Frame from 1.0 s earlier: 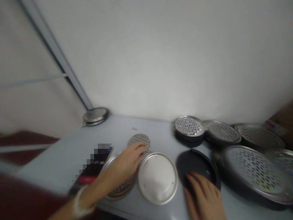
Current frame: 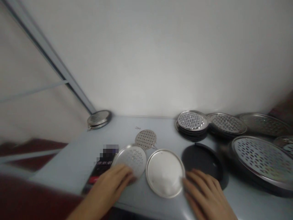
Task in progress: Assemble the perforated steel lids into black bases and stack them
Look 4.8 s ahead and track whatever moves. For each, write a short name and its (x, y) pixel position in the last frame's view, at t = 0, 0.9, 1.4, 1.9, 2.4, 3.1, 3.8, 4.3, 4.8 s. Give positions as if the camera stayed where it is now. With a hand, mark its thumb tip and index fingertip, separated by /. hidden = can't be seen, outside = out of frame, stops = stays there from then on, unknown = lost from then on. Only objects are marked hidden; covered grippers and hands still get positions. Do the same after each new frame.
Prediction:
small perforated steel disc: (146, 139) (149, 131) (176, 172) (172, 178) (167, 175) hidden hidden hidden hidden
perforated steel lid: (130, 161) (133, 159) (133, 159) (133, 159) (135, 157) (170, 163) (171, 176) (167, 175) (165, 174)
left hand: (131, 175)/(133, 177) (150, 140)/(149, 122) (171, 186)/(183, 158) (167, 198)/(181, 168) (140, 179)/(139, 177) (148, 148)/(144, 156) (160, 184)/(158, 157) (164, 209)/(166, 165) (159, 202)/(161, 166)
right hand: (189, 194)/(183, 181) (188, 190)/(184, 183) (187, 193)/(184, 182) (186, 196)/(184, 184) (185, 196)/(183, 184) (184, 196)/(184, 181) (190, 191)/(189, 174) (210, 175)/(210, 167) (211, 177)/(208, 167)

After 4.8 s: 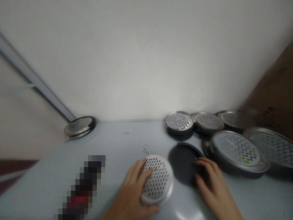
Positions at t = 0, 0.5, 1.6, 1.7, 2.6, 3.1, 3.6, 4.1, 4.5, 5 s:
perforated steel lid: (156, 179) (155, 179) (164, 179) (167, 178) (171, 170) (180, 168) (187, 170) hidden hidden hidden
black round base: (188, 164) (189, 166) (187, 158) (187, 158) (186, 160) (184, 168) (183, 173) (171, 162) (171, 165) (173, 165)
left hand: (152, 210)/(152, 171) (154, 215)/(150, 171) (145, 171)/(145, 166) (147, 170)/(148, 165) (162, 196)/(156, 158) (174, 197)/(165, 155) (173, 199)/(172, 162) (152, 154)/(154, 151) (144, 151)/(148, 149) (145, 150)/(145, 149)
right hand: (199, 174)/(196, 164) (200, 172)/(199, 156) (179, 170)/(176, 162) (179, 166)/(174, 160) (182, 151)/(181, 146) (187, 161)/(181, 149) (193, 160)/(188, 147) (165, 137)/(170, 140) (167, 145)/(169, 144) (172, 145)/(172, 143)

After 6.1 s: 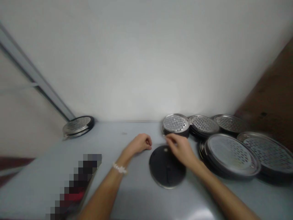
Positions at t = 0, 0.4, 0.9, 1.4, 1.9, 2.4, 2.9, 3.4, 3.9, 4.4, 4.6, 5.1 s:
small metal clip: (165, 136) (164, 140) (165, 144) (166, 143) (165, 143) (166, 143) (163, 144) (164, 145) (163, 146) (163, 144) stops
small wire hook: (150, 147) (152, 146) (164, 145) (164, 144) (163, 145) (163, 146) (163, 146) (163, 147) (164, 147) (163, 145) (164, 145) hidden
left hand: (151, 149)/(152, 147) (153, 147)/(152, 145) (167, 141)/(166, 144) (166, 145)/(165, 144) (165, 144)/(162, 143) (168, 144)/(164, 142) (163, 145)/(164, 142) (165, 148)/(164, 147) (165, 144)/(163, 143) (163, 145)/(163, 143) (165, 145)/(163, 144) (167, 147)/(167, 149)
right hand: (167, 139)/(165, 141) (166, 142)/(164, 144) (166, 145)/(163, 144) (168, 145)/(165, 145) (167, 145)/(166, 149) (169, 146)/(165, 147) (166, 148)/(163, 146) (165, 147)/(164, 145) (166, 147)/(165, 148) (163, 145)/(164, 151) (162, 144)/(164, 151) (164, 143)/(166, 152)

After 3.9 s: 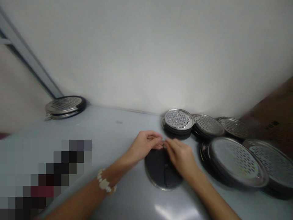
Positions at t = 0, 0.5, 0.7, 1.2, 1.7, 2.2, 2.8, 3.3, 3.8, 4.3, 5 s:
left hand: (166, 140)/(164, 139) (164, 141)/(164, 139) (167, 142)/(164, 140) (169, 144)/(168, 146) (168, 142)/(169, 147) (169, 143)/(170, 147) (167, 141)/(168, 145) (167, 145)/(168, 148) (163, 144)/(166, 146) (162, 145)/(162, 146) (163, 145)/(161, 148)

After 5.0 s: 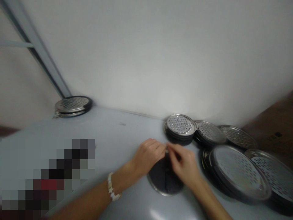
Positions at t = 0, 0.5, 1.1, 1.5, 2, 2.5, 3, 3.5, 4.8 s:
left hand: (165, 149)/(163, 152) (164, 150)/(162, 153) (163, 149)/(161, 154) (168, 146)/(170, 149) (167, 145)/(167, 147) (169, 146)/(164, 142) (167, 144)/(169, 148) (169, 146)/(168, 149) (168, 150)/(170, 151)
right hand: (171, 150)/(164, 146) (170, 150)/(164, 145) (170, 151)/(163, 148) (173, 143)/(169, 143) (170, 146)/(166, 145) (172, 144)/(168, 143) (171, 146)/(168, 144) (171, 146)/(167, 145) (165, 153)/(166, 151)

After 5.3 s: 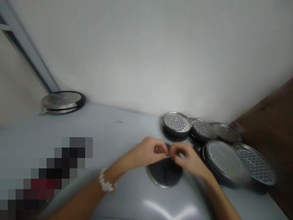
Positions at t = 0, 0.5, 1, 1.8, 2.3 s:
small metal clip: (168, 156) (168, 183) (171, 184) (170, 180) (172, 179)
left hand: (167, 158)/(169, 158) (162, 182)/(171, 187) (167, 183)/(172, 188) (164, 177)/(167, 184) (166, 176)/(168, 183)
right hand: (173, 159)/(172, 160) (173, 182)/(172, 189) (177, 186)/(174, 190) (176, 183)/(172, 188) (178, 183)/(174, 189)

